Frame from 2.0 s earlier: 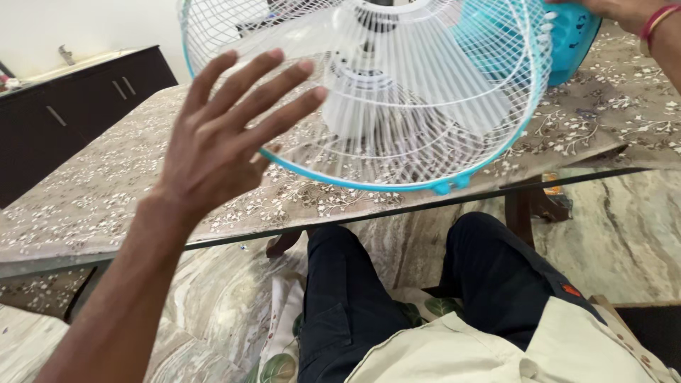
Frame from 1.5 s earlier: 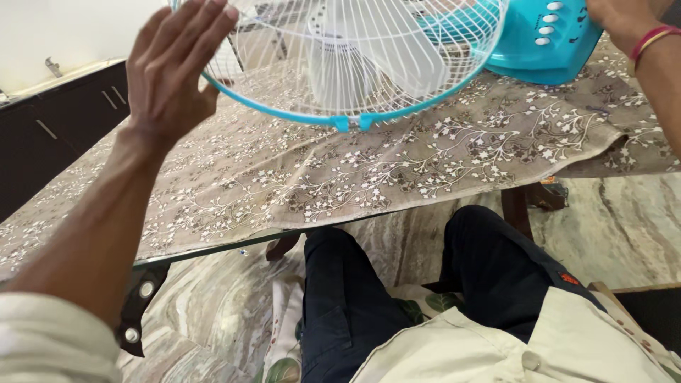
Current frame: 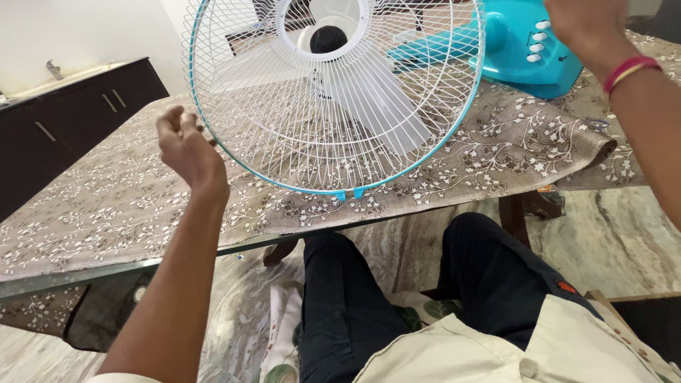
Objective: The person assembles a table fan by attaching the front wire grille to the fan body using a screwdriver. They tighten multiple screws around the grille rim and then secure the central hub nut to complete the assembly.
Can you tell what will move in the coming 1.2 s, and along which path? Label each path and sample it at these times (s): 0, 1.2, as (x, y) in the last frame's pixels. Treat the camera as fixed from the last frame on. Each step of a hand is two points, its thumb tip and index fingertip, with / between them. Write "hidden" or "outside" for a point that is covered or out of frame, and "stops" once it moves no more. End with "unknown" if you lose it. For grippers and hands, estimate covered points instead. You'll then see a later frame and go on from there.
left hand: (191, 122)/(190, 112) (213, 99)/(202, 121)
right hand: outside/(561, 9) (485, 33)/(507, 32)

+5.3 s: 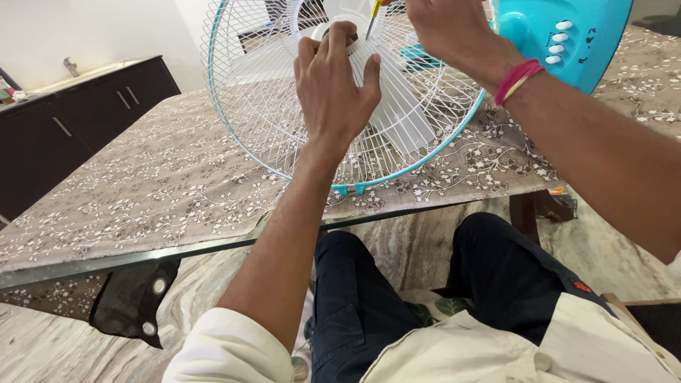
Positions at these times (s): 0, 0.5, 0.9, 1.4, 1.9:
yellow screwdriver: (376, 11) (367, 15) (368, 14) (364, 11) (357, 6)
left hand: (375, 59)/(353, 34) (376, 59)/(352, 26) (376, 59)/(351, 19) (377, 59)/(355, 40) (378, 60)/(357, 39)
right hand: (428, 7)/(420, 3) (377, 0)/outside outside (356, 9)/(355, 2) (357, 18)/(356, 8)

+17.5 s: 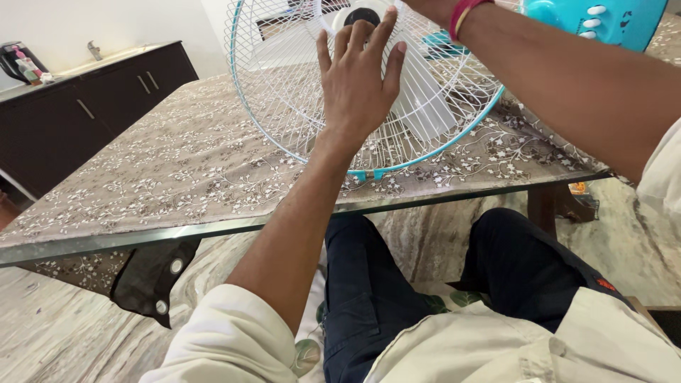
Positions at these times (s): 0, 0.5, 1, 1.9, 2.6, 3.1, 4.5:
yellow screwdriver: hidden hidden outside (437, 22) outside outside outside
left hand: (399, 47)/(389, 10) (398, 44)/(383, 16) (373, 44)/(360, 34) (385, 107)/(361, 63) (383, 108)/(359, 63) (388, 110)/(364, 64) (379, 78)/(350, 43)

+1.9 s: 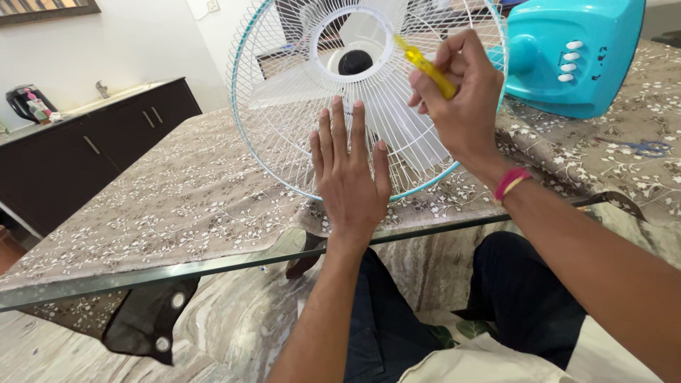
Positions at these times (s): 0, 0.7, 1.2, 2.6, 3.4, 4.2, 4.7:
yellow screwdriver: (424, 64) (440, 15) (441, 22) outside outside (318, 4) outside
left hand: (379, 142)/(355, 102) (377, 143)/(353, 103) (382, 145)/(357, 103) (372, 116)/(344, 84) (371, 119)/(344, 85) stops
right hand: (412, 66)/(437, 60) (432, 15)/outside (437, 19)/outside outside (312, 2)/outside (301, 13)/outside outside

